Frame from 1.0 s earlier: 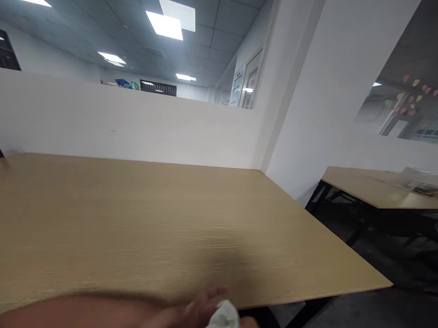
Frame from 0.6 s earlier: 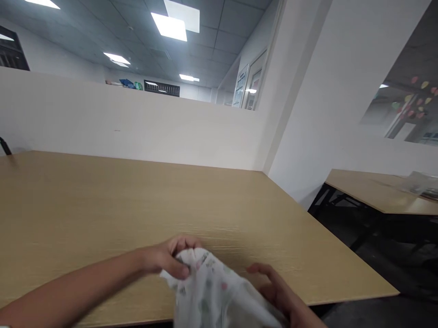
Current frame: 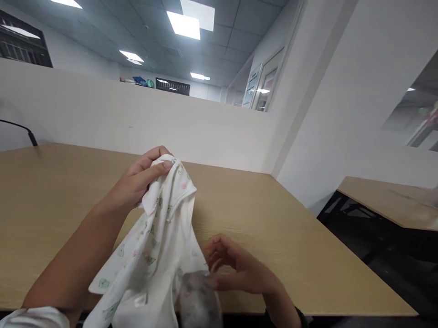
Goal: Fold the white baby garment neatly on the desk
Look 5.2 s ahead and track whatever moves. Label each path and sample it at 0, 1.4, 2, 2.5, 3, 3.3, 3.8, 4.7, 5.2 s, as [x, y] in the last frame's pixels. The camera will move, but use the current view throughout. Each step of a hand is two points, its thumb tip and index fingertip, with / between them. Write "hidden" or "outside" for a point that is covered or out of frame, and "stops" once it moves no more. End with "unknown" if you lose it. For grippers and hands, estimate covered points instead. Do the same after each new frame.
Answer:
white patterned baby garment: [156, 255] [235, 290] [217, 244] [205, 237] [198, 239] [202, 238] [203, 238] [195, 243] [196, 242]
left hand: [172, 164]/[166, 169] [180, 299]/[179, 268] [186, 206]/[186, 203] [187, 220]/[185, 211] [173, 241]/[170, 238] [192, 220]/[187, 224] [205, 236]/[205, 217] [200, 217]/[201, 220] [201, 215]/[200, 218]
right hand: [213, 290]/[210, 257] [243, 241]/[239, 224] [239, 218]/[244, 212] [203, 225]/[216, 229] [211, 224]/[213, 225] [217, 216]/[219, 219] [211, 215]/[214, 218] [205, 218]/[206, 218] [204, 221]/[203, 219]

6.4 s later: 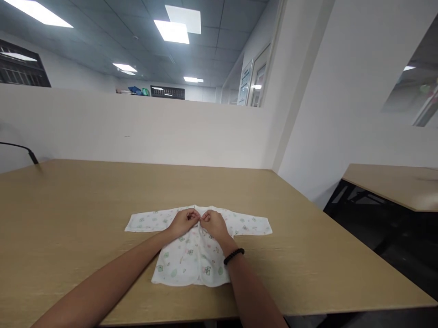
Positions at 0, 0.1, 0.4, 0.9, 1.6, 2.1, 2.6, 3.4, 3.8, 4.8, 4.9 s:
left hand: [200, 217]/[200, 220] [199, 218]/[200, 220] [199, 219]/[200, 220] [197, 221]/[198, 222] [197, 221]/[202, 216] [195, 222]/[202, 219] [193, 221]/[194, 221] [198, 229]/[199, 230] [201, 229]/[201, 228] [197, 229]/[195, 231] [196, 230]/[194, 230]
right hand: [202, 222]/[203, 222] [202, 222]/[203, 222] [203, 222]/[202, 221] [203, 222]/[203, 222] [205, 223]/[201, 219] [205, 224]/[200, 217] [206, 220]/[205, 214] [206, 227]/[204, 228] [206, 228]/[204, 228] [202, 231]/[202, 230] [202, 230]/[202, 231]

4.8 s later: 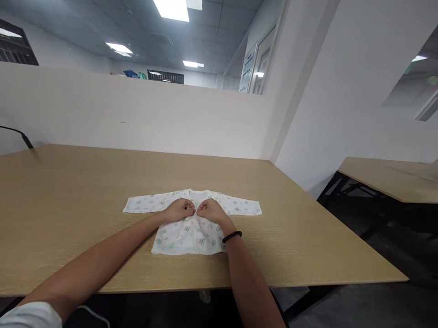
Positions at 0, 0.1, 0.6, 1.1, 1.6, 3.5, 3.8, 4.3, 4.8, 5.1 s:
white patterned baby garment: [192, 222] [192, 222] [191, 222] [192, 220] [196, 211] [196, 212] [195, 212] [196, 212] [191, 223] [189, 224]
left hand: [193, 214]/[192, 215] [192, 214]/[191, 214] [193, 215]/[191, 214] [191, 216]/[192, 214] [194, 217]/[195, 216] [197, 217]/[195, 218] [195, 218]/[194, 217] [197, 226]/[204, 208] [198, 220]/[200, 202] [197, 218]/[196, 199]

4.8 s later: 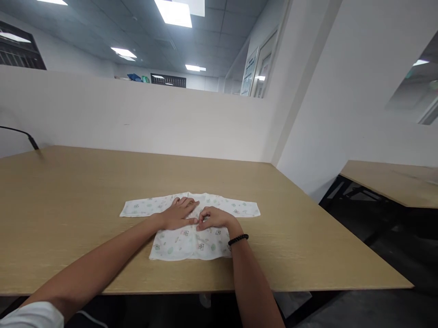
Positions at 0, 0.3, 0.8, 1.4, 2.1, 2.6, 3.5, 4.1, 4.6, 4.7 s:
white patterned baby garment: [192, 226] [190, 226] [191, 225] [195, 213] [198, 203] [197, 205] [196, 206] [194, 205] stops
left hand: [199, 222]/[201, 205] [198, 220]/[197, 202] [174, 200]/[174, 196] [170, 186]/[169, 188] [165, 187]/[165, 190] [193, 209]/[189, 196] [148, 198]/[138, 200] [150, 196]/[147, 202] [151, 184]/[149, 188] [151, 184]/[149, 188]
right hand: [197, 232]/[199, 228] [197, 229]/[197, 227] [217, 205]/[221, 196] [224, 195]/[223, 198] [237, 194]/[233, 194] [210, 206]/[219, 198] unknown

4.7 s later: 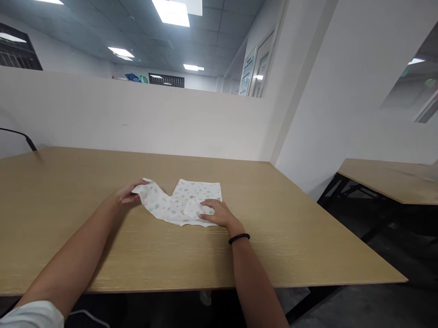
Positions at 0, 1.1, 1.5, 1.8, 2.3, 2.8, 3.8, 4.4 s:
left hand: [150, 184]/[148, 188] [177, 202]/[178, 196] [189, 216]/[196, 201] [190, 222]/[199, 205] [189, 229]/[200, 207] [154, 222]/[174, 212] [164, 227]/[176, 217] [171, 196]/[177, 197]
right hand: [199, 218]/[199, 206] [204, 204]/[204, 206] [202, 212]/[200, 196] [198, 220]/[197, 203] [196, 223]/[197, 215] [228, 219]/[214, 216] [215, 203]/[215, 204] [219, 200]/[219, 201]

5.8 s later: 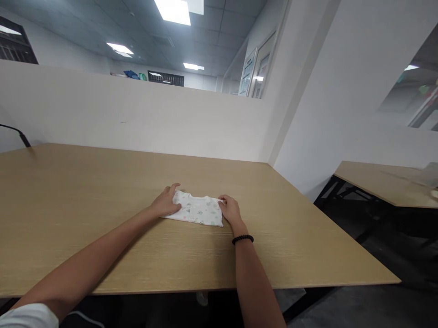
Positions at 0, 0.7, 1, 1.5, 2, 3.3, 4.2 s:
left hand: [179, 206]/[180, 188] [184, 206]/[182, 189] [193, 212]/[195, 199] [185, 204]/[179, 194] [198, 214]/[194, 200] [189, 212]/[195, 208] [187, 209]/[192, 209]
right hand: [220, 204]/[217, 201] [218, 200]/[218, 192] [194, 212]/[196, 199] [207, 204]/[214, 195] [197, 209]/[202, 199] [207, 212]/[196, 207] [210, 212]/[199, 206]

